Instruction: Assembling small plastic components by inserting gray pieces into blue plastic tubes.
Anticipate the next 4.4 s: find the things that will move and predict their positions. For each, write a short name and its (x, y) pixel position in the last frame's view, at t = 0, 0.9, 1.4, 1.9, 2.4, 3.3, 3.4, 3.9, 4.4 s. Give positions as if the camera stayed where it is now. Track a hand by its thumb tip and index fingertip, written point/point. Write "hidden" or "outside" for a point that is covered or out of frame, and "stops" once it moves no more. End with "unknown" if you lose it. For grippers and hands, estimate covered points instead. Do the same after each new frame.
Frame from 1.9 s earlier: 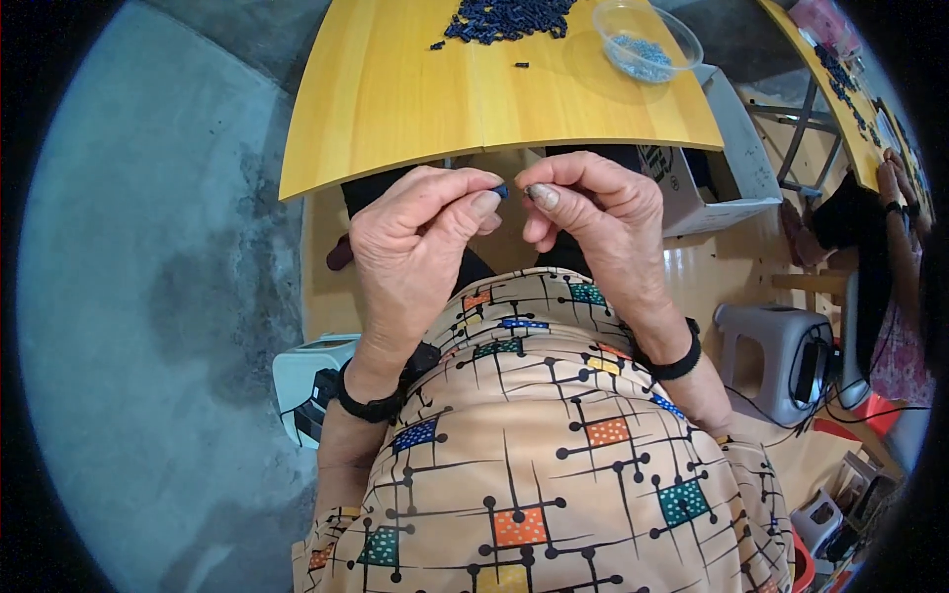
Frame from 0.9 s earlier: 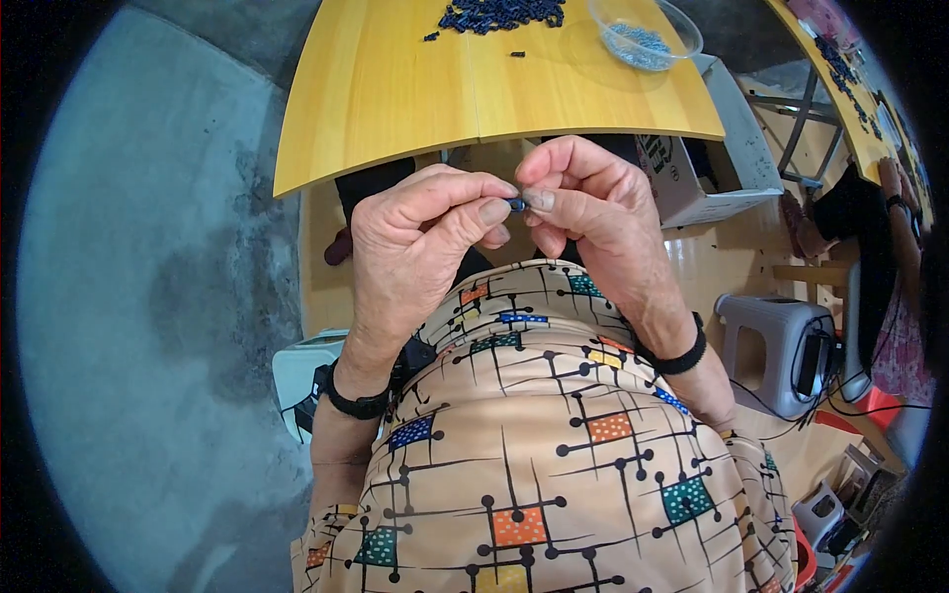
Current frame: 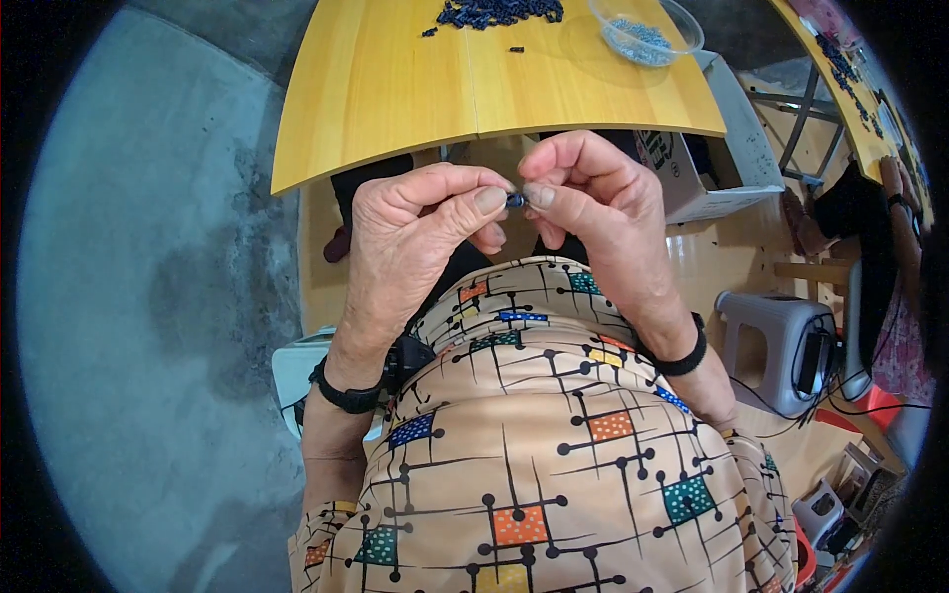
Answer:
dark blue plastic tube: (515, 200) (517, 170) (470, 139) (456, 154) (413, 143) (403, 166) (402, 166) (407, 174) (417, 180)
dark blue plastic plunger: (516, 49) (516, 49) (516, 49) (516, 49) (516, 49) (428, 150) (425, 152) (416, 172) (423, 180)
left hand: (498, 196)/(504, 188) (502, 167)/(509, 152) (448, 136)/(463, 127) (440, 150)/(454, 140) (395, 146)/(408, 136) (382, 166)/(398, 154) (383, 168)/(398, 157) (389, 173)/(399, 159) (401, 177)/(407, 164)
right hand: (534, 187)/(526, 172) (519, 152)/(494, 135) (488, 125)/(457, 117) (467, 140)/(446, 130) (528, 51)/(525, 49) (439, 143)/(441, 136) (433, 154)/(433, 144) (426, 172)/(425, 161) (432, 183)/(437, 172)

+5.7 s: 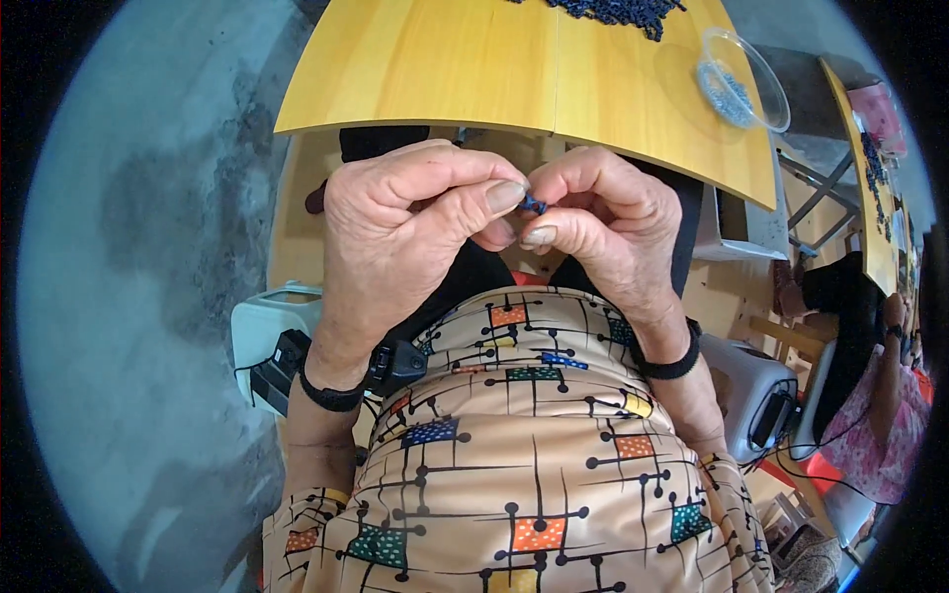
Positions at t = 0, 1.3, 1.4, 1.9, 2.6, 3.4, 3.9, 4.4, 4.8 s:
dark blue plastic tube: (528, 202) (538, 214) (540, 214) (546, 210) (560, 200) (649, 191) (718, 188) (694, 165) (679, 152)
dark blue plastic plunger: (540, 208) (549, 221) (550, 221) (556, 220) hidden hidden hidden hidden hidden
left hand: (509, 191)/(512, 181) (518, 202)/(527, 184) (523, 208)/(534, 189) (535, 193)/(513, 112) (545, 173)/(561, 190) (667, 152)/(659, 177) (678, 176)/(661, 178) (620, 122)/(615, 137) (620, 123)/(611, 143)
right hand: (522, 232)/(537, 202) (547, 222)/(537, 190) (546, 224)/(536, 189) (541, 233)/(519, 169) (557, 213)/(541, 155) (677, 217)/(598, 147) (759, 220)/(658, 167) (658, 127)/(596, 137) (653, 125)/(588, 143)

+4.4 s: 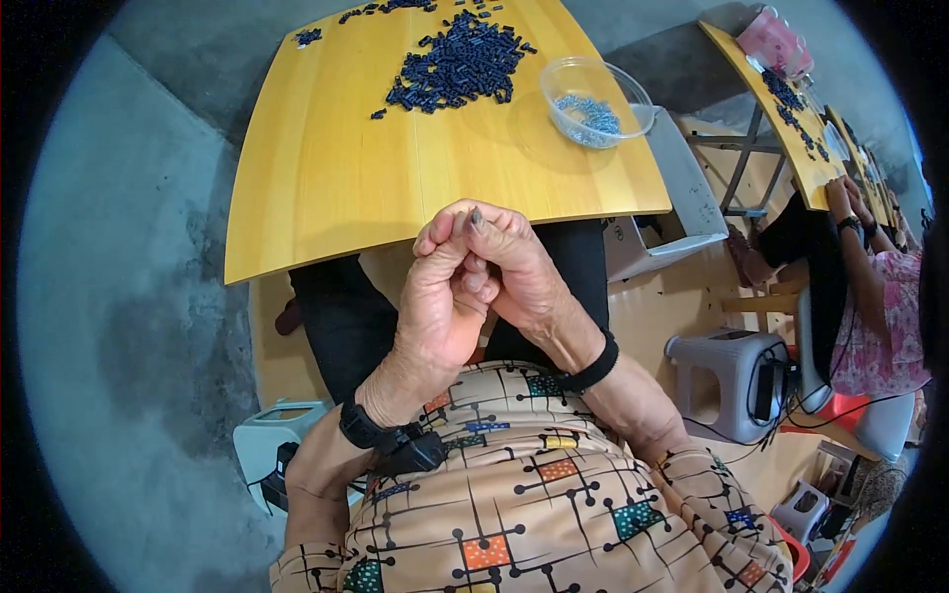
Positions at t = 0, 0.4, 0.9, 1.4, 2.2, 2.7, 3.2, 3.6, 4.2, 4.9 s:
dark blue plastic tube: (498, 243) (500, 229) (501, 215) (491, 194) (473, 177) (475, 179) (477, 181) (478, 183) (474, 179) (469, 175)
left hand: (457, 217)/(458, 231) (455, 219)/(455, 239) (474, 203)/(481, 215) (476, 200)/(497, 208) (474, 186)/(467, 174) (467, 192)/(461, 190) (461, 193)/(458, 187) (469, 190)/(464, 192) (470, 192)/(462, 190) (470, 189)/(464, 181)
right hand: (480, 212)/(439, 240) (474, 214)/(433, 248) (544, 182)/(449, 199) (508, 180)/(466, 196) (485, 136)/(482, 146) (449, 152)/(448, 139) (453, 160)/(446, 146) (453, 140)/(449, 132) (448, 149)/(450, 142) (472, 175)/(477, 164)

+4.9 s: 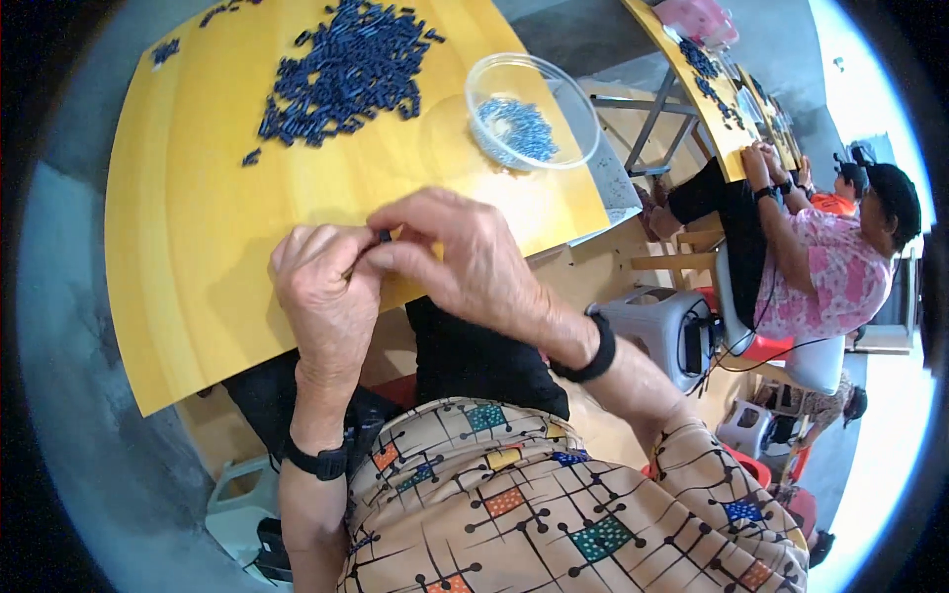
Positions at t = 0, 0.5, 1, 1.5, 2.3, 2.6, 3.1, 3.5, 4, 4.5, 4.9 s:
dark blue plastic tube: (384, 236) (647, 169) hidden hidden hidden hidden hidden hidden hidden hidden hidden
small gray metal spring: hidden hidden hidden hidden hidden hidden (503, 71) (494, 112) (409, 181) (434, 176) (427, 187)
left hand: (387, 250)/(378, 244) (392, 212)/(379, 199) (311, 148)/(312, 132) (319, 158)/(316, 139) (327, 165)/(319, 151) (321, 153)/(319, 146) (317, 161)/(314, 152) (316, 157)/(314, 155) (313, 152)/(315, 142) (322, 161)/(321, 156) (318, 158)/(318, 149)
right hand: (391, 241)/(393, 221) (651, 171)/(647, 158) (591, 183)/(591, 156) (547, 127)/(541, 110) (500, 116)/(497, 111) (506, 87)/(506, 85) (516, 67)/(504, 73) (508, 109)/(500, 111) (413, 188)/(405, 177) (435, 185)/(428, 185) (432, 186)/(418, 182)

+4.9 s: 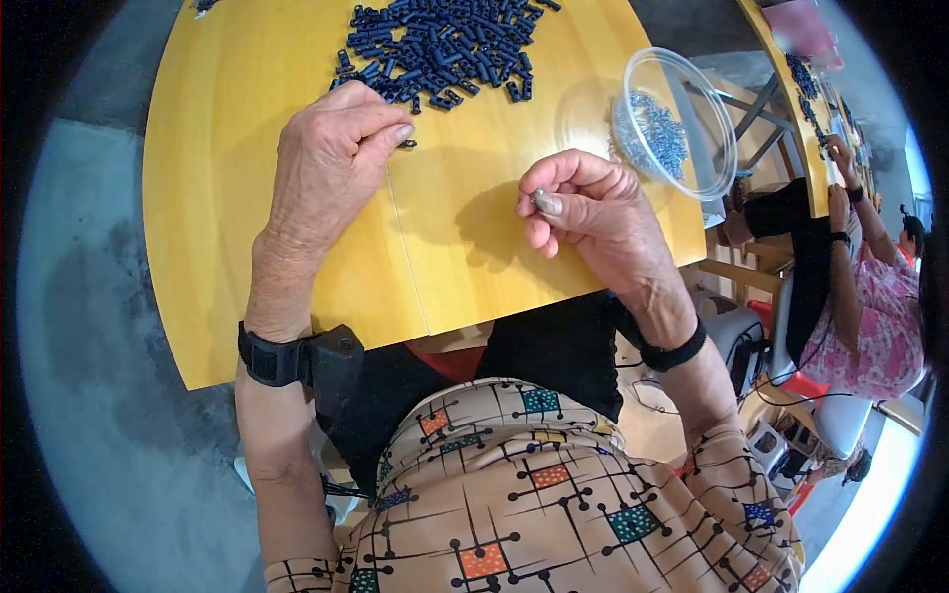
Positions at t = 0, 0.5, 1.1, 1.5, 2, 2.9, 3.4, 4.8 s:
small gray metal spring: (537, 194) (547, 183) (574, 217) (710, 214) (649, 213) (501, 179) (486, 175) (530, 185)
left hand: (401, 131)/(401, 121) (381, 109)/(383, 102) (380, 143)/(383, 131) (384, 149)/(388, 134) (379, 114)/(380, 102) (485, 197)/(483, 175) (470, 170)/(472, 174) (381, 136)/(384, 120)
right hand: (543, 195)/(526, 185) (559, 183)/(529, 169) (589, 216)/(563, 202) (713, 220)/(707, 204) (661, 215)/(643, 191) (518, 174)/(485, 155) (509, 198)/(508, 155) (541, 192)/(538, 176)

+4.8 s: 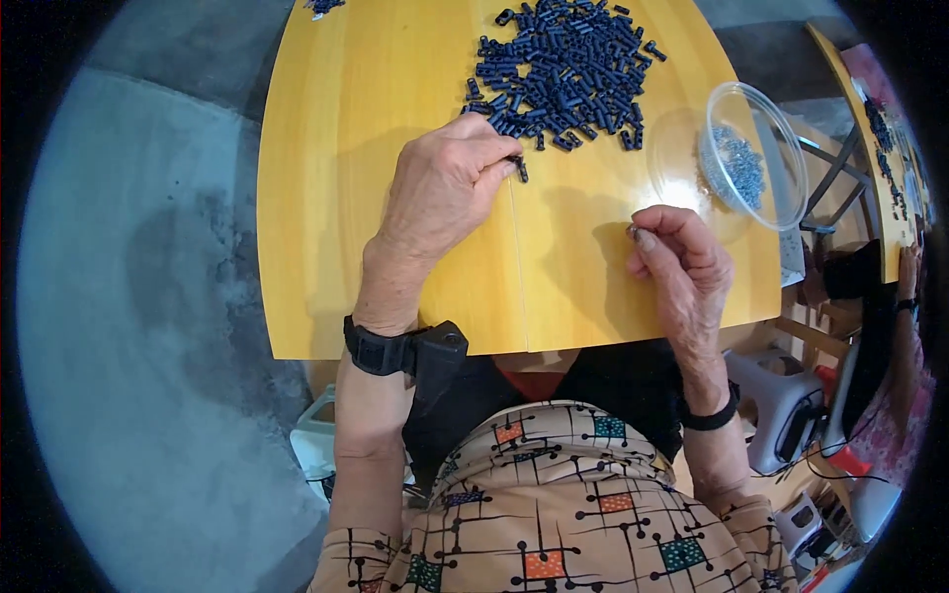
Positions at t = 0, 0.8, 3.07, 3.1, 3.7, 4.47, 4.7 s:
small gray metal spring: (632, 230) (631, 229) (627, 236) (626, 236) (618, 240) (616, 243) (620, 263)
dark blue plastic tube: (523, 173) (523, 173) (523, 173) (523, 173) (523, 173) (559, 220) (561, 273)
left hand: (505, 166)/(509, 152) (500, 160)/(509, 146) (476, 147)/(479, 127) (477, 146)/(480, 127) (481, 156)/(482, 142) (541, 224)/(548, 210) (551, 278)/(553, 260)
right hand: (641, 237)/(639, 222) (639, 238)/(637, 223) (636, 246)/(636, 234) (635, 246)/(635, 233) (631, 250)/(630, 240) (628, 250)/(626, 242) (631, 265)/(625, 252)

